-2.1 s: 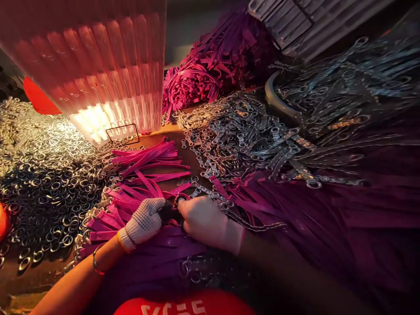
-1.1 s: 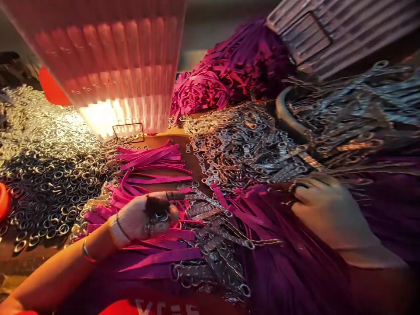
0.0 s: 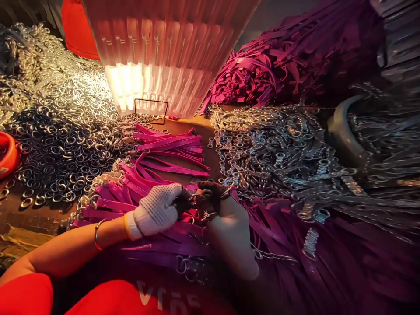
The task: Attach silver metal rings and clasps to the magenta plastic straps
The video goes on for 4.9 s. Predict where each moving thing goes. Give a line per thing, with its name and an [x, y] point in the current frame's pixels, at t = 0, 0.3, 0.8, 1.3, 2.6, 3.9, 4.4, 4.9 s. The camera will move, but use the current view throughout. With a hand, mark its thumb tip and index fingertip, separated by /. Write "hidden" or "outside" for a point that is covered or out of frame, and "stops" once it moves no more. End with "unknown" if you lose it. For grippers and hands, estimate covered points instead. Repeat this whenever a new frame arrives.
silver chain clasp: [209, 207] [206, 202] [218, 212] [218, 209] hidden hidden hidden hidden
magenta strap with metal clasp: hidden hidden hidden hidden hidden [178, 195] [182, 203] [179, 198]
left hand: [188, 206]/[187, 209] [186, 208]/[185, 209] [200, 245]/[195, 241] [197, 204]/[187, 209] [198, 188]/[199, 190] [176, 204]/[177, 212] [184, 210]/[181, 219] [177, 204]/[177, 213]

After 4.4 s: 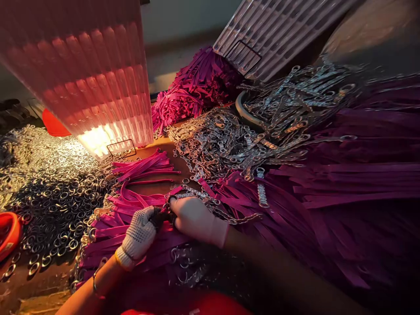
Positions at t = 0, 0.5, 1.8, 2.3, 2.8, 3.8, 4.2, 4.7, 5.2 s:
magenta strap with metal clasp: hidden hidden hidden hidden hidden hidden [164, 199] [162, 205] [160, 227]
left hand: [163, 213]/[165, 222] [159, 212]/[162, 220] [157, 225]/[169, 221] [112, 213]/[116, 197] [162, 229]/[173, 209] [174, 246]/[172, 244] [172, 196]/[174, 197] [162, 199]/[165, 205] [156, 237]/[161, 236]
right hand: [178, 214]/[173, 210] [173, 218]/[171, 213] [177, 228]/[174, 220] [254, 216]/[234, 209] [233, 209]/[221, 200] unknown

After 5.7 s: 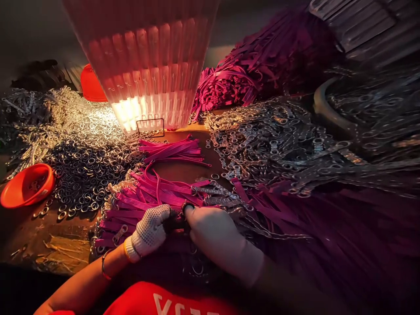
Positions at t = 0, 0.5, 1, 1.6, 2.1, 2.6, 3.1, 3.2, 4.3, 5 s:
magenta strap with metal clasp: [175, 215] [170, 219] [160, 220] [178, 211] [187, 222] hidden hidden hidden hidden hidden
silver metal clasp: hidden hidden hidden hidden hidden hidden hidden [228, 155] [195, 224] [191, 196]
left hand: [174, 219]/[179, 226] [174, 223]/[176, 226] [164, 223]/[171, 221] [179, 218]/[180, 223] [181, 227]/[187, 230] [156, 200]/[164, 196] [182, 205]/[186, 193] [186, 202]/[186, 195] [190, 217]/[185, 222] [167, 180]/[159, 183]
right hand: [198, 220]/[192, 221] [189, 223]/[187, 231] [180, 221]/[178, 228] [199, 220]/[191, 215] [203, 228]/[203, 224] [237, 237]/[233, 235] [236, 159]/[236, 160] [234, 156]/[234, 157] [198, 226]/[201, 227] [191, 201]/[191, 206]

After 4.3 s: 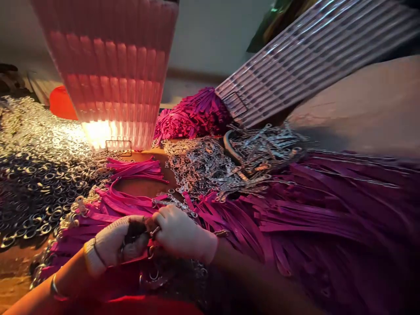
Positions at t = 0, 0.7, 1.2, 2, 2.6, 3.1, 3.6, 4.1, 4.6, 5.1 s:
silver metal clasp: [153, 231] [152, 208] [148, 205] [149, 195] [136, 186] [127, 196] [129, 194] [133, 192] [136, 189] [125, 199]
magenta strap with metal clasp: hidden hidden hidden [109, 201] [94, 206] [104, 214] [98, 200] [110, 191] [122, 192] [117, 202]
left hand: [149, 225]/[145, 230] [133, 194]/[125, 198] [125, 181]/[124, 182] [104, 189]/[104, 190] [85, 201]/[83, 202] [92, 215]/[92, 219] unknown
right hand: [155, 233]/[158, 234] [151, 212]/[152, 217] [150, 209]/[143, 210] [145, 196]/[140, 196] [134, 191]/[132, 193] [129, 202]/[124, 204] [113, 208]/[112, 208] [114, 198]/[115, 196] [137, 193]/[129, 192] [134, 202]/[135, 206]

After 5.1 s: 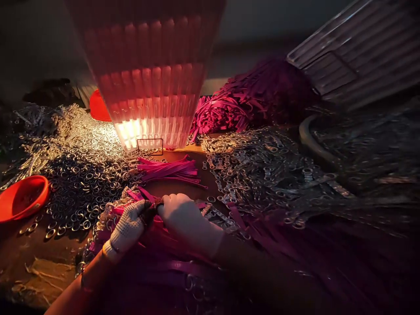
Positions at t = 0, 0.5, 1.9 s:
left hand: [156, 209]/[155, 217] [149, 214]/[153, 209] [178, 198]/[174, 192]
right hand: [166, 210]/[166, 214] [165, 215]/[161, 207] [205, 247]/[204, 230]

